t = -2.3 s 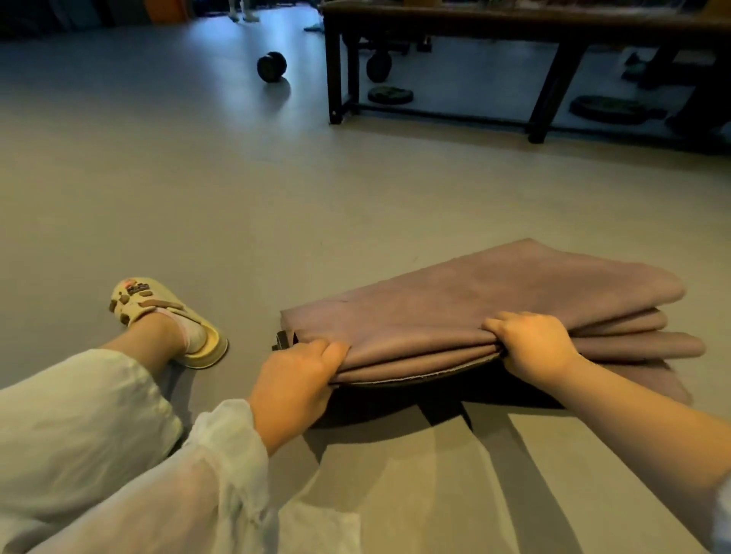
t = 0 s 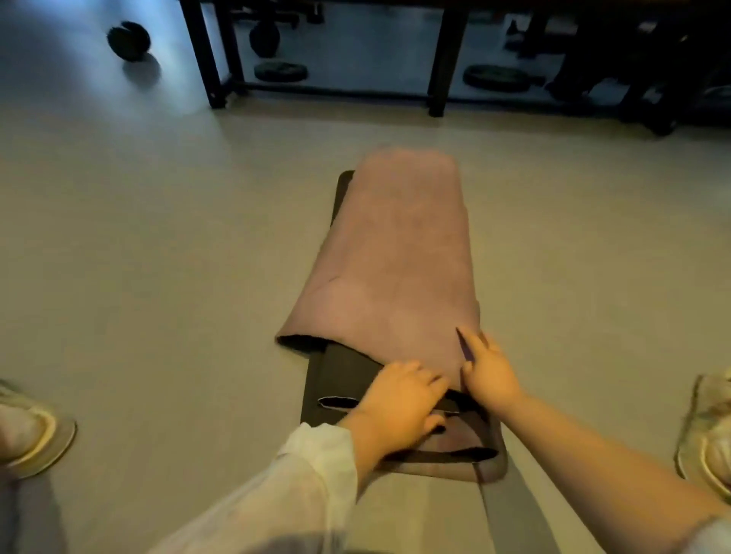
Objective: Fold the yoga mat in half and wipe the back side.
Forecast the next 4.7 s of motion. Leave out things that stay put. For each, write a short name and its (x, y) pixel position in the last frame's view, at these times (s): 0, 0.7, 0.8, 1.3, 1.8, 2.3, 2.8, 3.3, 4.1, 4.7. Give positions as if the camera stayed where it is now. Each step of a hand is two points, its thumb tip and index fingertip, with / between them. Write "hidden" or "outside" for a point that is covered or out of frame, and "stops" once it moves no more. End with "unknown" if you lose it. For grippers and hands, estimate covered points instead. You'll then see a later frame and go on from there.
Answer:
pink yoga mat with black underside: (397, 297) (393, 301) (393, 301) (389, 292) (385, 324) (387, 358) (395, 348) (389, 371) (381, 398) (381, 398)
left hand: (436, 412)/(434, 374) (331, 420)/(359, 360) (333, 413)/(361, 350) (338, 379)/(351, 361) (336, 438)/(346, 431) (336, 477)/(349, 456) (333, 492)/(349, 441) (316, 488)/(340, 445) outside (152, 547)/outside
right hand: (466, 364)/(457, 327) (399, 470)/(380, 399) (393, 477)/(376, 395) (434, 395)/(411, 343) (441, 456)/(409, 399) (503, 483)/(520, 458) (453, 474)/(468, 481) (465, 479)/(478, 472) outside outside/(201, 517)

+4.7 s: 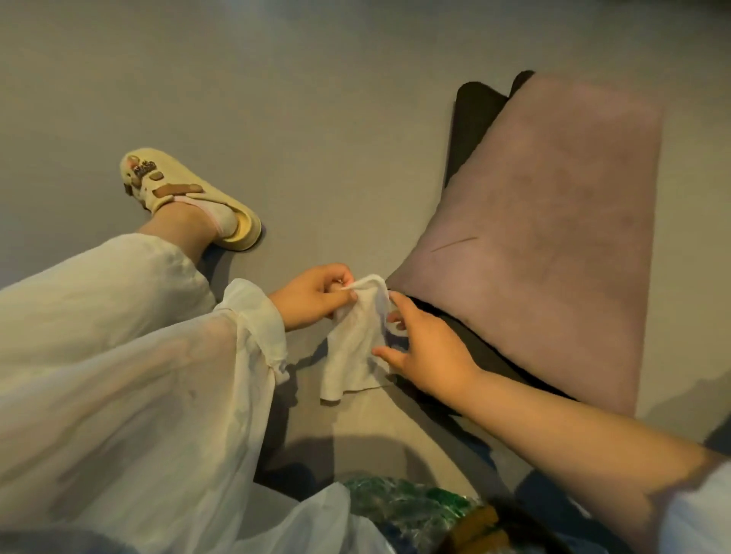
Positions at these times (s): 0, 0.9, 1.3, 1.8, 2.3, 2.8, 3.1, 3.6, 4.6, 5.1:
pink yoga mat with black underside: (546, 240) (538, 247) (534, 276) (540, 254) stops
white wet wipe: (358, 337) (535, 256) (611, 200) (490, 285) (488, 243) (496, 178) (496, 194) (468, 305) (570, 375) (545, 344)
left hand: (355, 294)/(355, 297) (421, 279)/(454, 236) (475, 392)/(497, 372) (435, 275)/(425, 243) (450, 291)/(445, 280) (449, 303)/(437, 284) (451, 300)/(438, 279) (416, 247)/(422, 268) (479, 299)/(487, 266) (524, 316)/(550, 278)
right hand: (367, 347)/(379, 293) (549, 234)/(552, 233) (611, 208)/(599, 214) (449, 318)/(439, 282) (470, 244)/(465, 214) (458, 182)/(470, 157) (467, 200)/(462, 177) (435, 323)/(416, 291) (530, 382)/(535, 349) (509, 339)/(495, 313)

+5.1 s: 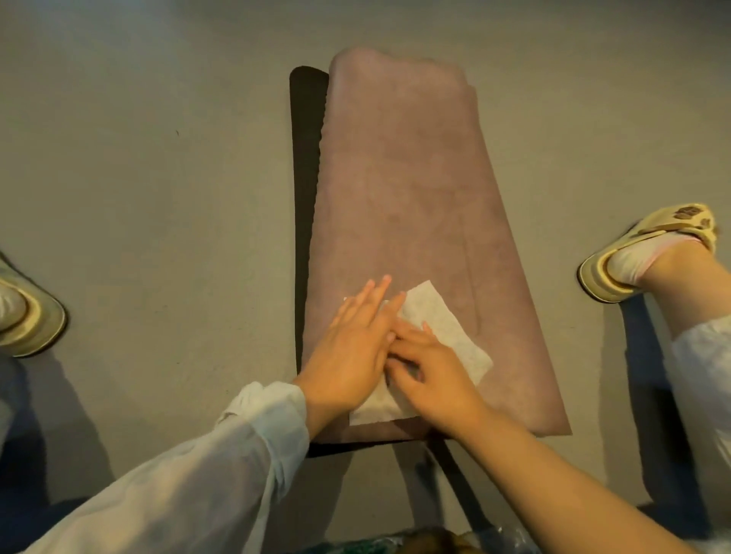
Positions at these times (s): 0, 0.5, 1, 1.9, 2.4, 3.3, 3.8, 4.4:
white wet wipe: (417, 352) (401, 359) (403, 311) (394, 253) (386, 395) (348, 388) (374, 252) (366, 142)
left hand: (391, 328)/(404, 281) (400, 329)/(436, 276) (392, 273)/(399, 284) (406, 272)/(413, 238) (360, 420)/(408, 392) (333, 425)/(375, 384) (388, 271)/(385, 232) (381, 155)/(376, 129)
right hand: (382, 358)/(365, 330) (418, 346)/(421, 347) (430, 319)/(430, 317) (461, 335)/(473, 296) (448, 346)/(442, 313) (460, 323)/(452, 292) (477, 292)/(465, 264) (475, 278)/(462, 261)

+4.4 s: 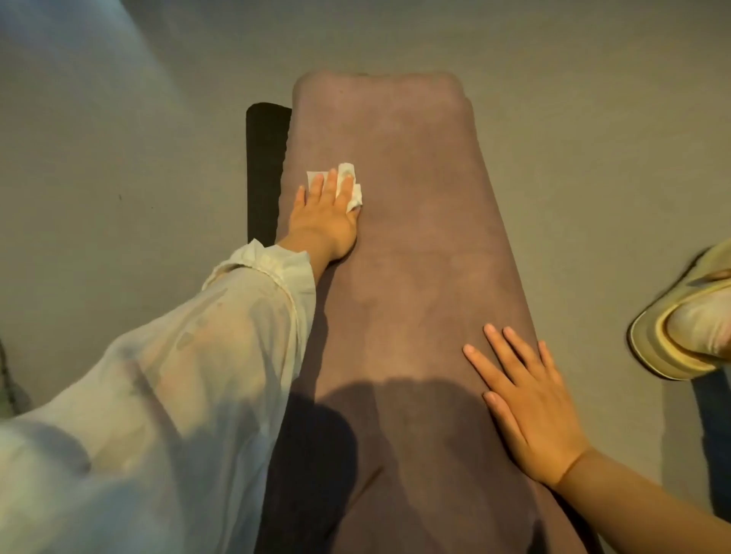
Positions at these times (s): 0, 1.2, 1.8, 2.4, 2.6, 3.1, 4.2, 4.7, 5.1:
white wet wipe: (336, 188) (441, 356) (424, 199) (495, 519) outside outside (499, 301) (486, 225) (566, 438)
left hand: (355, 203)/(347, 171) (437, 377)/(464, 331) (438, 218)/(439, 187) outside/(532, 522) outside outside (504, 310)/(514, 271) (491, 236)/(497, 207) (565, 451)/(593, 406)
right hand: (486, 377)/(468, 342) (523, 392)/(507, 362) (527, 376)/(517, 344) (537, 389)/(525, 344) (543, 408)/(531, 358) (561, 440)/(546, 394) (573, 439)/(556, 389) (568, 440)/(554, 403) (577, 437)/(560, 389)

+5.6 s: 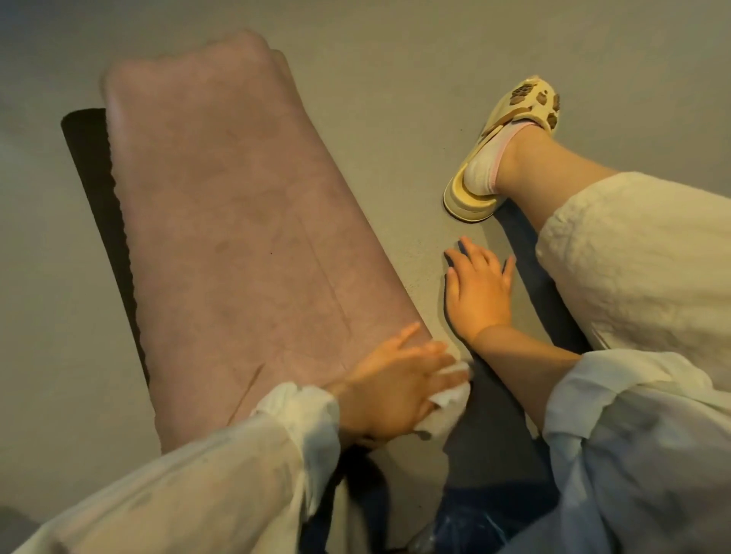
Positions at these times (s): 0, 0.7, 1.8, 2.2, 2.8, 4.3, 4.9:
pink yoga mat with black underside: (246, 246) (246, 246) (223, 283) (244, 279) (201, 274) (194, 286) (194, 286)
white wet wipe: (445, 383) (281, 241) (34, 292) outside outside outside outside
left hand: (440, 392)/(471, 360) (281, 248)/(271, 214) (69, 308)/(51, 313) outside outside outside outside
right hand: (451, 268)/(448, 251) (359, 266)/(383, 267) (78, 446)/(35, 356) outside/(71, 424) (54, 513)/outside outside/(101, 522) outside

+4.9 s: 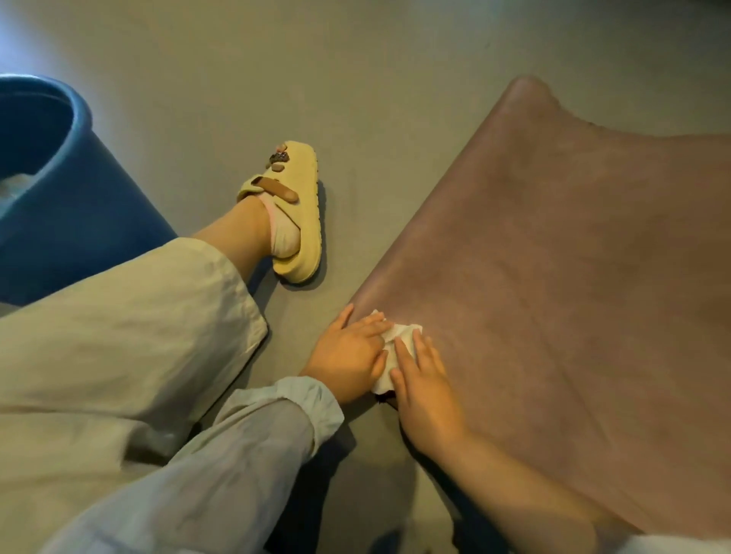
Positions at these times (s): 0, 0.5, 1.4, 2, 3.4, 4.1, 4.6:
white wet wipe: (394, 352) (401, 354) (355, 320) (427, 217) (416, 309) (432, 348) (443, 338)
left hand: (388, 347)/(392, 328) (419, 380)/(401, 346) (381, 319)/(340, 293) (450, 218)/(425, 187) (419, 324)/(439, 296) (441, 371)/(472, 349) (449, 348)/(460, 306)
right hand: (391, 365)/(395, 322) (429, 373)/(425, 330) (481, 344)/(486, 307) (480, 333)/(484, 335) (477, 342)/(486, 309) (483, 343)/(483, 314) (486, 341)/(485, 307)

